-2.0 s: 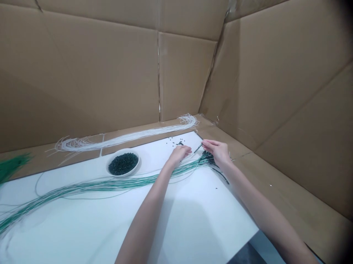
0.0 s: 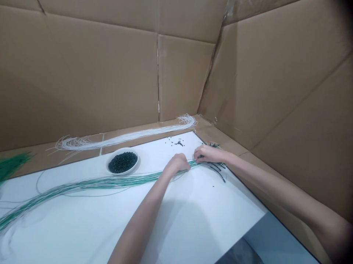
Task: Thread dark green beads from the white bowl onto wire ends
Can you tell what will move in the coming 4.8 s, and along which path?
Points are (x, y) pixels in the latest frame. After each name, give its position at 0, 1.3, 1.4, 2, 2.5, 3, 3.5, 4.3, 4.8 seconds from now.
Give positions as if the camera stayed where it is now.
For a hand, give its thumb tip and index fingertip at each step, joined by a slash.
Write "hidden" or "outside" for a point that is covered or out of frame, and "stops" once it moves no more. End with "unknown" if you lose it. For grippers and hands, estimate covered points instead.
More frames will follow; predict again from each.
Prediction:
white bowl of dark green beads: (123, 162) (123, 162) (123, 162) (123, 162) (124, 163) (127, 159) (121, 165) (112, 168) (112, 168)
bundle of green wires with beaded ends: (113, 183) (117, 183) (118, 182) (122, 181) (148, 179) stops
right hand: (196, 161)/(196, 162) (221, 147)/(218, 152) (216, 146)/(213, 149) (168, 149)/(164, 147) (133, 151)/(135, 154) (143, 152)/(141, 158) (133, 147)/(137, 152) (113, 142)/(114, 144) (112, 150)/(110, 146)

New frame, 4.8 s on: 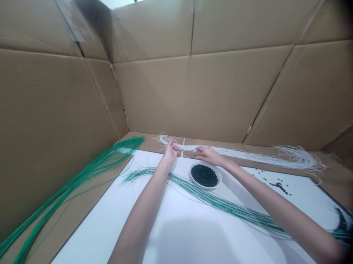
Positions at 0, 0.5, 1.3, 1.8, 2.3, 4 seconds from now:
single thin green wire: hidden hidden (123, 162) (144, 149) (166, 151) (159, 168)
single white strand: (179, 149) (179, 146) (182, 148) (182, 151) (181, 150) (212, 142)
left hand: (169, 138)/(175, 141) (167, 139)/(182, 143) (132, 149)/(132, 151) (154, 140)/(155, 141) (175, 150)/(176, 152) (107, 157)/(99, 160)
right hand: (196, 156)/(194, 151) (177, 147)/(176, 147) (183, 141)/(182, 144) (179, 144)/(178, 145) (185, 144)/(180, 143) (221, 126)/(219, 126)

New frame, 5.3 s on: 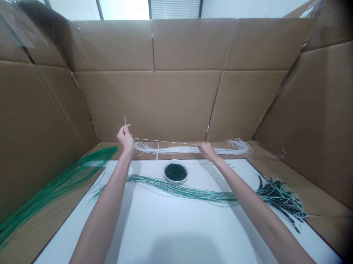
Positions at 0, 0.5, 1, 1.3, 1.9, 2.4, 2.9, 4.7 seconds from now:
single thin green wire: (163, 141) (176, 150) (176, 142) (163, 138) (143, 188) (116, 207) (115, 236) (140, 185)
single white strand: (125, 122) (162, 134) (168, 137) (136, 130) (172, 130) hidden hidden hidden
left hand: (125, 127)/(130, 125) (156, 138)/(159, 140) (162, 141)/(165, 145) (132, 135)/(136, 137) (170, 135)/(173, 138) (170, 155)/(172, 160) (174, 167)/(174, 158) (141, 151)/(138, 151)
right hand: (197, 146)/(198, 151) (193, 143)/(190, 142) (184, 145)/(184, 148) (188, 145)/(189, 151) (143, 230)/(148, 240) (178, 157)/(178, 150) (179, 154)/(177, 156) (179, 156)/(177, 161)

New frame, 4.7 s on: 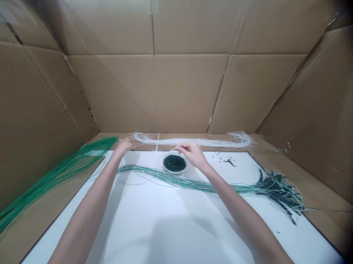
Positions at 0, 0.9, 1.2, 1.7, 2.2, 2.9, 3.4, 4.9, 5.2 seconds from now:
single thin green wire: (138, 175) (117, 175) stops
left hand: (140, 141)/(137, 141) (167, 155)/(168, 158) (166, 154)/(167, 157) (169, 160)/(170, 161) (168, 159)/(170, 160) (168, 159)/(169, 160) (169, 160)/(170, 161) stops
right hand: (178, 147)/(175, 152) (175, 166)/(173, 166) (175, 160)/(172, 161) (173, 159)/(173, 158) (174, 159)/(174, 160) (175, 159)/(174, 156) (175, 159)/(174, 157) (175, 159)/(174, 160) (175, 159)/(174, 160)

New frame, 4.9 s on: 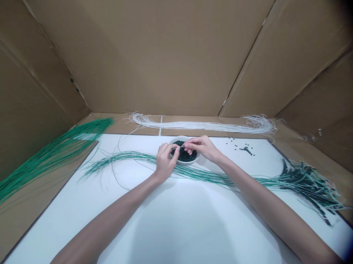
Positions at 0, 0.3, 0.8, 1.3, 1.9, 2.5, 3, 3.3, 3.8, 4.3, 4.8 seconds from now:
right hand: (186, 146)/(183, 148) (185, 146)/(183, 148) (184, 148)/(183, 148) (187, 145)/(183, 142) stops

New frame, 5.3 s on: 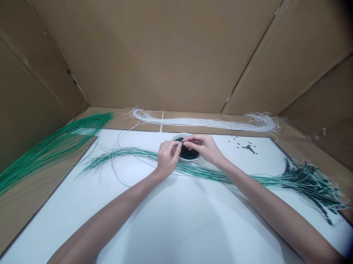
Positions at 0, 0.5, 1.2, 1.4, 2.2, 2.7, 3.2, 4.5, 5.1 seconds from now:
right hand: (185, 143)/(183, 142) (189, 152)/(187, 153) (190, 143)/(183, 141) (189, 144)/(184, 141) (189, 144)/(184, 142) stops

